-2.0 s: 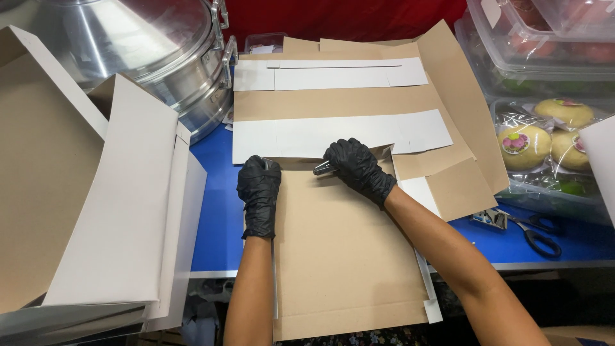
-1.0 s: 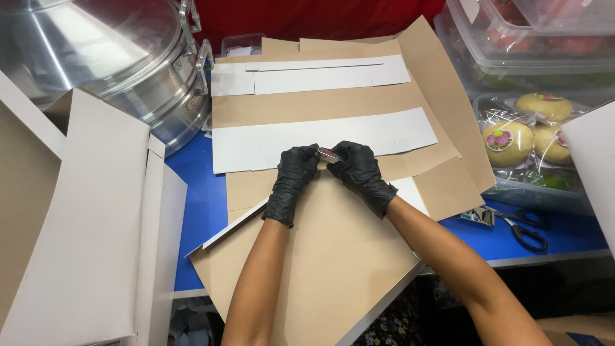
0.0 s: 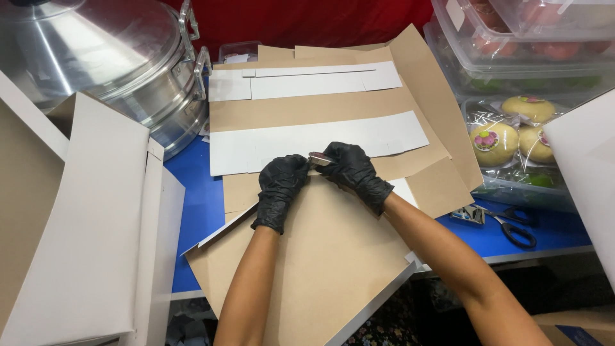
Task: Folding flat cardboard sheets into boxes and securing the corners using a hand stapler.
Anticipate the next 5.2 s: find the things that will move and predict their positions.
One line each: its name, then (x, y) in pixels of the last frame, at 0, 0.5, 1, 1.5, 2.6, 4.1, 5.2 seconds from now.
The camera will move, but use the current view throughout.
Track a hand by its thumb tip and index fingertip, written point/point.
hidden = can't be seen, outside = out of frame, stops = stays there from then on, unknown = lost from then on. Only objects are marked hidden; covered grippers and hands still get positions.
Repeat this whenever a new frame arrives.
small metal hand stapler: (321, 160) (335, 158) (339, 156) (383, 133) (343, 151) stops
left hand: (309, 165)/(308, 162) (326, 167)/(322, 164) (330, 166)/(325, 167) (330, 167)/(325, 167) (327, 169)/(325, 164) (343, 169)/(330, 142) (326, 172)/(326, 136)
right hand: (319, 169)/(322, 155) (332, 165)/(334, 151) (329, 163)/(335, 152) (384, 119)/(365, 122) (331, 163)/(333, 146) (332, 166)/(333, 157) (328, 166)/(330, 160)

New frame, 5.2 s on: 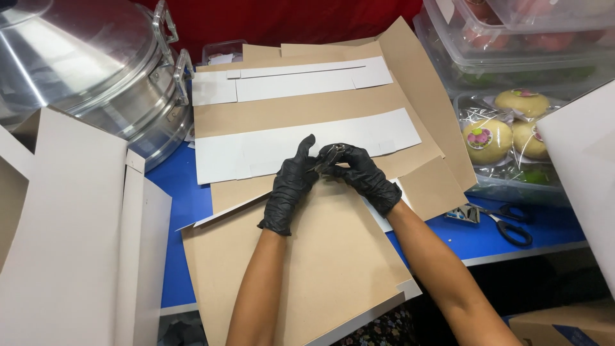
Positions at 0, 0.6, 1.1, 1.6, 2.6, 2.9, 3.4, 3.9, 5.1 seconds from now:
small metal hand stapler: (330, 157) (367, 126) (368, 124) (340, 142) (348, 144) (348, 144) (348, 144) (348, 144) (330, 155)
left hand: (317, 176)/(315, 139) (319, 171)/(322, 154) (319, 168)/(317, 158) (314, 160)/(311, 161) (314, 167)/(313, 164) (321, 169)/(316, 162) (313, 168)/(313, 163) stops
right hand: (317, 171)/(319, 166) (363, 127)/(360, 118) (367, 122)/(360, 112) (337, 147)/(336, 139) (319, 167)/(324, 162) (319, 167)/(325, 159) (323, 166)/(321, 157) (346, 145)/(351, 124) (322, 169)/(322, 141)

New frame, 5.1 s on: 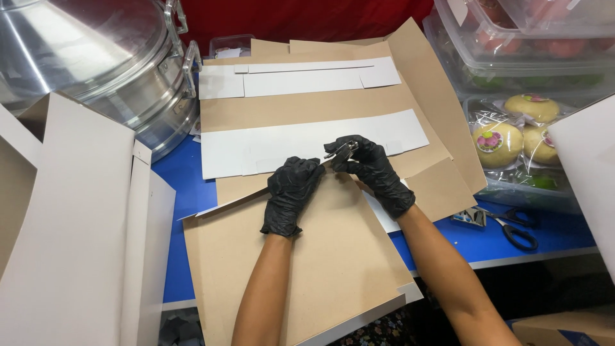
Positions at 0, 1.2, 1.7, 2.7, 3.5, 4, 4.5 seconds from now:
brown cardboard box blank with folded edges: (300, 267) (299, 267) (300, 266) (293, 261) (301, 262) (306, 222) (322, 240)
small metal hand stapler: (340, 154) (331, 154) (333, 153) (336, 154) (388, 128) (394, 127) (349, 146)
left hand: (323, 169)/(319, 165) (321, 173)/(317, 169) (341, 184)/(325, 150) (334, 173)/(324, 164) (328, 157)/(335, 149) (211, 150)/(207, 137) (260, 146)/(262, 133)
right hand: (331, 168)/(332, 139) (324, 169)/(324, 150) (325, 168)/(327, 152) (328, 164)/(328, 155) (390, 121)/(379, 116) (383, 122)/(380, 117) (348, 161)/(353, 151)

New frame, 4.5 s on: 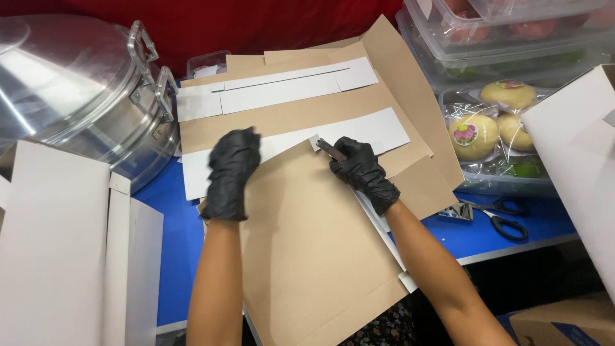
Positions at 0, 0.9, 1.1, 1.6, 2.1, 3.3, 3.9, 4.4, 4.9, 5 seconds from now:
brown cardboard box blank with folded edges: (312, 245) (312, 256) (308, 253) (309, 252) (306, 253) (320, 245) (338, 234) (342, 215) stops
small metal hand stapler: (331, 150) (324, 146) (322, 147) (325, 145) (324, 145) (243, 164) (269, 216) (280, 233) (281, 246) (278, 252)
left hand: (247, 158)/(248, 144) (306, 162)/(311, 148) (284, 164)/(284, 149) (271, 180)/(268, 177) (283, 164)/(275, 164) (228, 169)/(224, 165) (235, 172)/(236, 170) stops
right hand: (332, 165)/(335, 154) (315, 151)/(325, 140) (318, 152)/(323, 142) (327, 151)/(326, 139) (325, 151)/(327, 141) (241, 168)/(247, 155) (245, 229)/(256, 222) (261, 263)/(268, 245) (264, 276)/(269, 255) (267, 291)/(269, 269)

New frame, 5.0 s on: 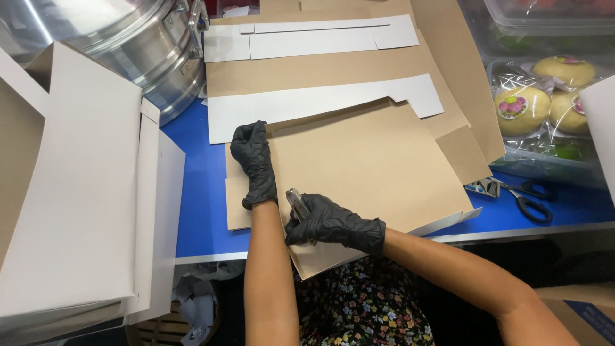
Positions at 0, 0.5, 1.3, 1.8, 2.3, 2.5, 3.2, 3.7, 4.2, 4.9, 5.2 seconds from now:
brown cardboard box blank with folded edges: (363, 179) (362, 180) (363, 188) (360, 193) (367, 191) (365, 206) (341, 237) (337, 236) (337, 236) (336, 232) (345, 236)
small metal hand stapler: (299, 210) (304, 216) (291, 233) (318, 142) (283, 101) (306, 74) (360, 132) (361, 129) (364, 124) stops
left hand: (261, 122)/(256, 126) (264, 123)/(258, 126) (267, 123)/(263, 127) (269, 125)/(263, 127) (280, 151)/(269, 139) (289, 172)/(284, 158) (308, 153)/(303, 153) (344, 146)/(338, 143) (340, 148)/(337, 141) (286, 169)/(284, 167) (342, 132)/(343, 119)
right hand: (285, 245)/(288, 225) (292, 247)/(298, 226) (275, 268)/(289, 221) (297, 168)/(303, 154) (283, 105)/(294, 105) (313, 95)/(317, 80) (360, 128)/(367, 125) (354, 139)/(366, 128) (358, 136)/(366, 127) (363, 133)/(366, 124) (362, 134)/(365, 121)

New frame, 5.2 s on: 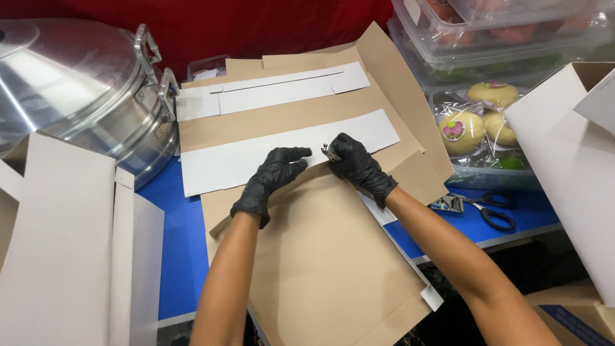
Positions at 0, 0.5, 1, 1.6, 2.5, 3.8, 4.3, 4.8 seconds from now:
brown cardboard box blank with folded edges: (325, 264) (314, 268) (306, 237) (337, 221) (342, 233) stops
small metal hand stapler: (332, 154) (314, 151) (227, 121) (281, 164) (256, 186) (256, 187) (252, 183) (249, 178)
left hand: (306, 166)/(306, 154) (307, 160)/(308, 147) (229, 142)/(227, 134) (233, 179)/(238, 175) (243, 189)/(239, 190) (237, 185)/(240, 193) stops
right hand: (328, 164)/(329, 152) (297, 166)/(303, 152) (221, 142)/(233, 123) (273, 171)/(274, 160) (256, 191)/(256, 178) (251, 196)/(248, 175) (243, 196)/(243, 181) (249, 192)/(252, 177)

